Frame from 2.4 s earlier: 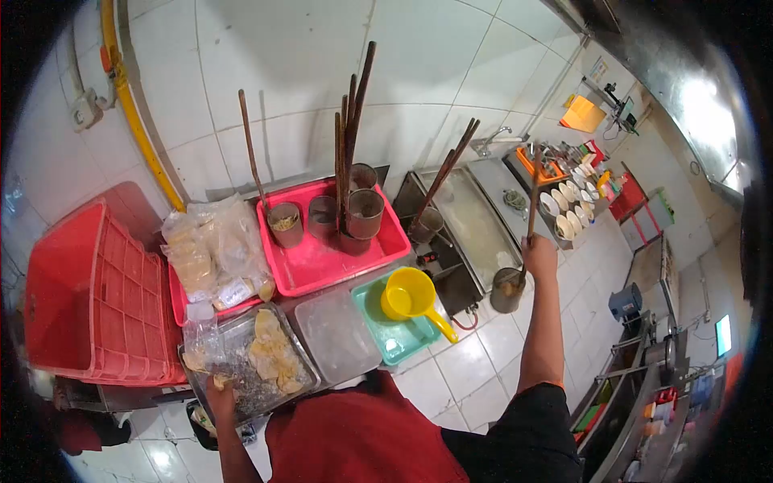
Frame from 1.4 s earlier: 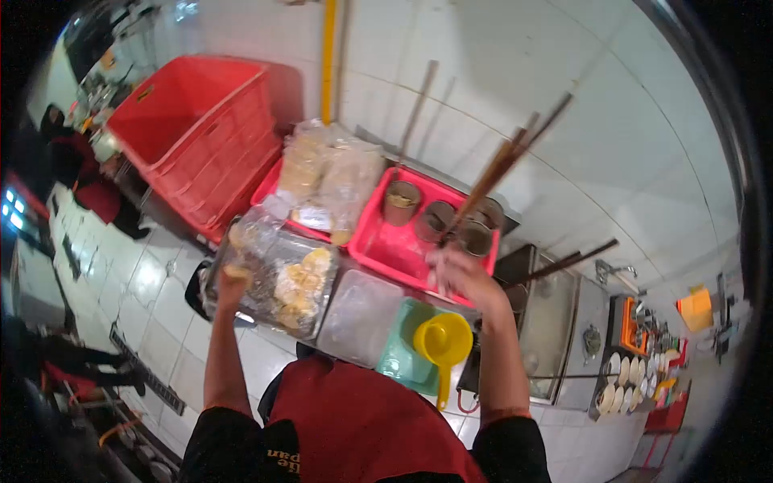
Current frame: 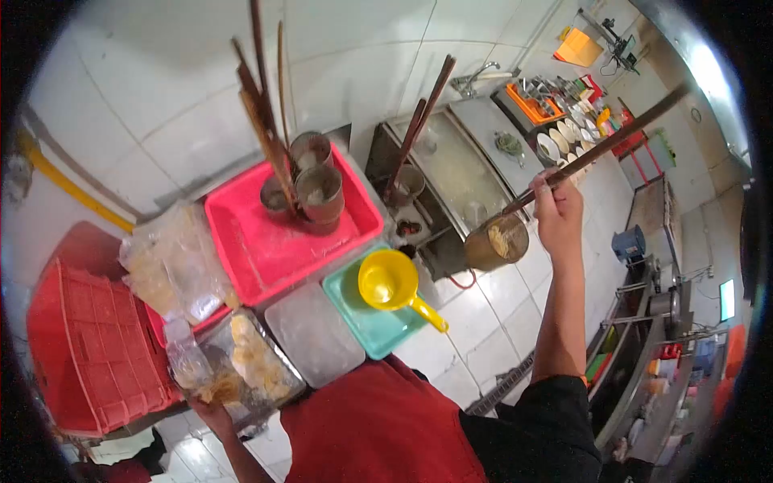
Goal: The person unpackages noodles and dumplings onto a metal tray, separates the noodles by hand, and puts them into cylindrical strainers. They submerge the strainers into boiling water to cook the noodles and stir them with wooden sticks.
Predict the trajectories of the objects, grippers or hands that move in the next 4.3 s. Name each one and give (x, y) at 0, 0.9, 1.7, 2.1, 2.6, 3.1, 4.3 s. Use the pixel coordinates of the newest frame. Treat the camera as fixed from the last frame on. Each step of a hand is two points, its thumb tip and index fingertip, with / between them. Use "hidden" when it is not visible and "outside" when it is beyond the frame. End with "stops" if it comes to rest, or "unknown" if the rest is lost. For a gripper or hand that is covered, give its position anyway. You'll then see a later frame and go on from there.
metal strainer with wooden handle: (496, 243) (475, 187) stops
thin stirring chopsticks: hidden hidden (519, 224) (501, 221) (500, 222) (500, 222) (491, 226)
bundle of yellow noodles: (221, 388) (226, 406) (224, 391) (236, 399) (228, 397) (220, 400) hidden
left hand: (211, 389)/(196, 386) (221, 411)/(205, 408) (221, 392)/(204, 388) (233, 396)/(207, 395) (230, 396)/(213, 396) (224, 396)/(208, 396) (238, 367)/(223, 368)
right hand: (538, 176)/(534, 187) (477, 171)/(483, 169) (520, 213)/(519, 221) (498, 210)/(500, 215) (497, 213)/(499, 218) (494, 214)/(495, 219) (490, 219)/(490, 218)

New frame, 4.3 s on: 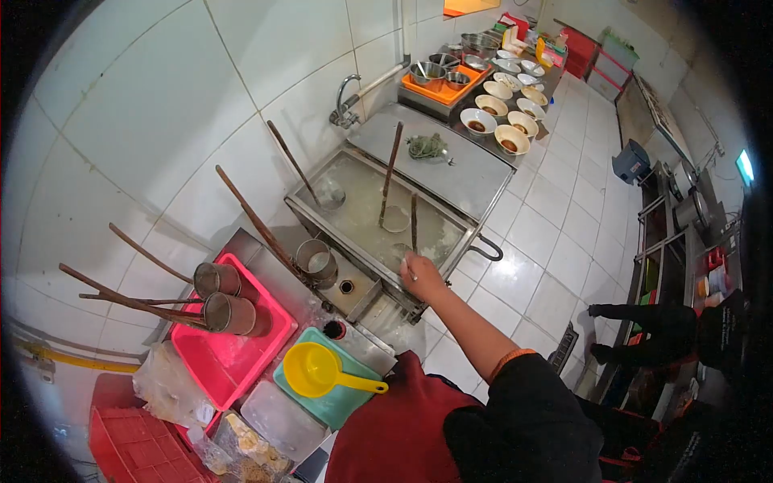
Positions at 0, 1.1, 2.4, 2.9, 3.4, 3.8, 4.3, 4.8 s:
metal strainer with wooden handle: (394, 220) (394, 220) (394, 220) (406, 228) (418, 235) (424, 237) (431, 239) (431, 239)
thin stirring chopsticks: (409, 269) (470, 204) hidden hidden (421, 218) (432, 223) (458, 232) (460, 232)
left hand: (246, 452)/(236, 454) (242, 467)/(234, 471) unknown
right hand: (404, 263)/(408, 260) (456, 190)/(457, 200) unknown

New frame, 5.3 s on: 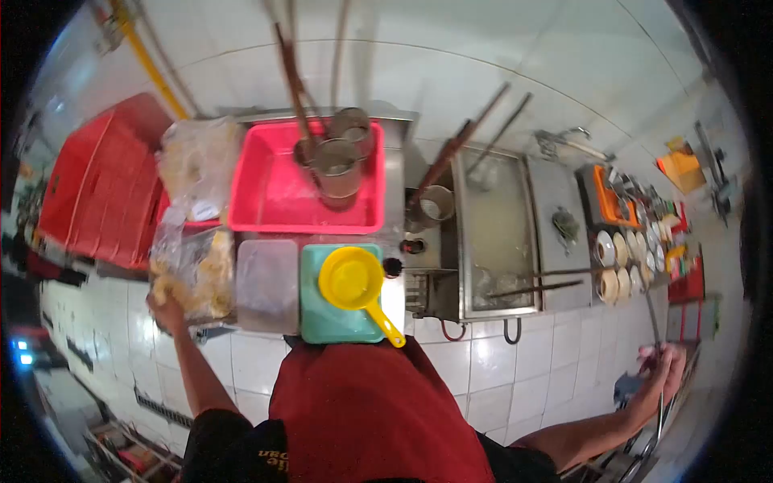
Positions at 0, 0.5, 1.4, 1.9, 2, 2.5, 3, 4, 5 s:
thin stirring chopsticks: (657, 348) (435, 279) hidden hidden hidden hidden hidden hidden hidden
bundle of yellow noodles: (168, 290) (154, 284) (115, 290) (120, 297) (122, 295) (120, 281) (131, 277) (117, 280) (117, 280)
pale yellow dumpling wrapper: hidden hidden (201, 249) (201, 249) (201, 249) (201, 249) (201, 246) (175, 258) (156, 288)
left hand: (168, 284)/(156, 287) (156, 288)/(146, 284) (159, 298)/(155, 282) (148, 284)/(163, 280) (150, 284)/(166, 280) (145, 277)/(159, 276) (165, 296)/(163, 278) (169, 288)/(161, 269) (159, 296)/(155, 283)
right hand: (664, 344)/(653, 345) (435, 276)/(432, 268) (159, 300)/(151, 278) (166, 308)/(157, 291) (171, 310)/(161, 292) (161, 304)/(153, 284) (210, 265)/(210, 254) (184, 256)/(184, 252) (184, 274)/(186, 250)

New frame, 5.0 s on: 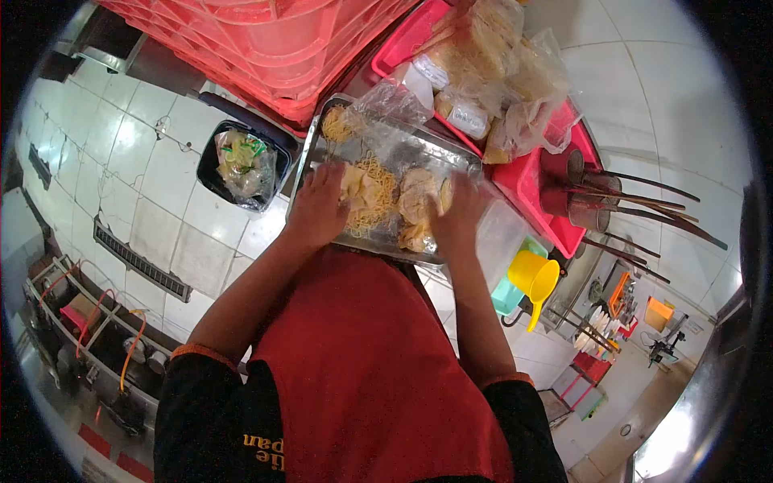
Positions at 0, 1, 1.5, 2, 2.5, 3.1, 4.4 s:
metal strainer with wooden handle: (588, 209) (588, 209) (588, 209) (588, 209) (588, 209) (587, 212) (580, 348)
bundle of yellow noodles: (371, 197) (606, 271) (624, 230) (609, 220) (609, 220) (591, 209) (580, 349)
left hand: (349, 196)/(341, 167) (416, 183)/(418, 181) (415, 176)/(415, 170) (376, 200)/(370, 191) (383, 201)/(377, 192) (408, 208)/(400, 195) (620, 326)/(608, 323)
right hand: (427, 195)/(449, 169) (597, 248)/(593, 227) (624, 223)/(630, 220) (623, 219)/(624, 217) (594, 236)/(598, 233) (599, 217)/(599, 212) (566, 347)/(571, 341)

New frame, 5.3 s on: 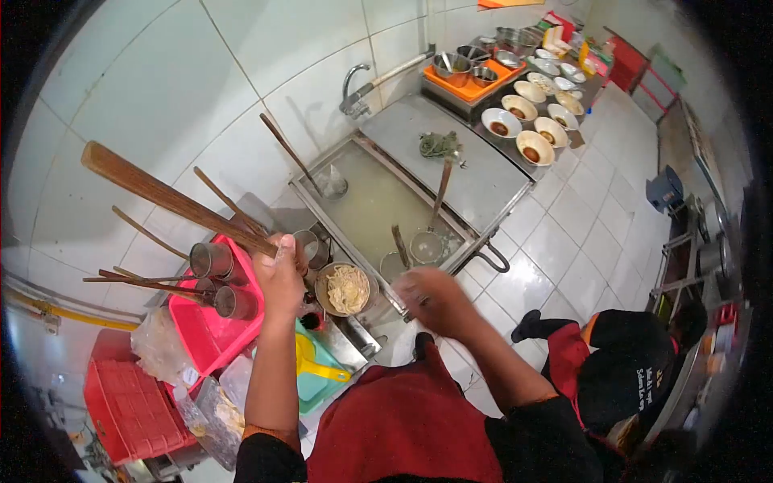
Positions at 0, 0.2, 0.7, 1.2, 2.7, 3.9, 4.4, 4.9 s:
metal strainer with wooden handle: (345, 290) (366, 241) (401, 197) (396, 180) (421, 185) (413, 216) (401, 242) hidden
thin stirring chopsticks: hidden hidden hidden (321, 248) (452, 176) (443, 187) (490, 138) hidden
bundle of yellow noodles: (347, 290) (368, 241) (401, 198) (396, 179) (421, 185) (414, 217) hidden hidden
left hand: (286, 231)/(286, 260) (314, 194)/(311, 223) (370, 178)/(371, 189) (279, 192)/(255, 170) (403, 145)/(401, 163) (415, 145)/(413, 160) (333, 191)/(315, 179) outside
right hand: (404, 295)/(399, 284) (449, 242)/(451, 244) (460, 256)/(460, 255) (376, 309)/(380, 308) (440, 200)/(443, 200) (438, 197)/(443, 202) (477, 131)/(481, 138) (335, 306)/(340, 304)

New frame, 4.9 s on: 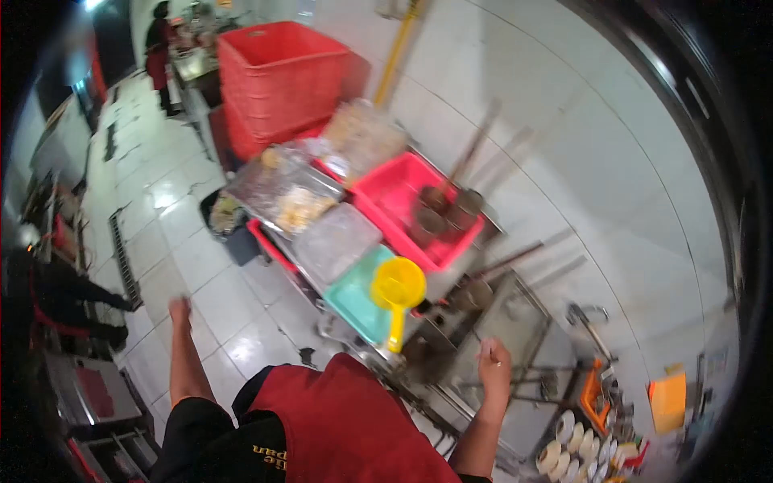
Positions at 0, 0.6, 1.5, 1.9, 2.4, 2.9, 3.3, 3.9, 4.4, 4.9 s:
bundle of yellow noodles: (271, 158) (271, 158) (283, 144) (259, 134) (267, 124) (269, 130) (273, 129) (256, 76) stops
plastic packet of dumpling wrappers: hidden (343, 132) (343, 132) (343, 132) (343, 132) (343, 132) (343, 132) (343, 132) (318, 137) (295, 164)
left hand: (190, 298)/(186, 299) (172, 335)/(173, 339) (279, 161)/(280, 155) (261, 161)/(270, 158) (263, 164)/(271, 161) (261, 163)/(266, 163) (260, 151)/(268, 163) (286, 146)/(284, 132) (299, 92)/(305, 100) (277, 152)/(282, 160)
right hand: (489, 344)/(487, 347) (458, 341)/(463, 337) (282, 185)/(288, 190) (260, 160)/(273, 159) (268, 160)/(276, 147) (260, 166)/(266, 157) (257, 165)/(260, 154) (335, 120)/(345, 110) (310, 123)/(312, 123) (294, 137)/(294, 147)

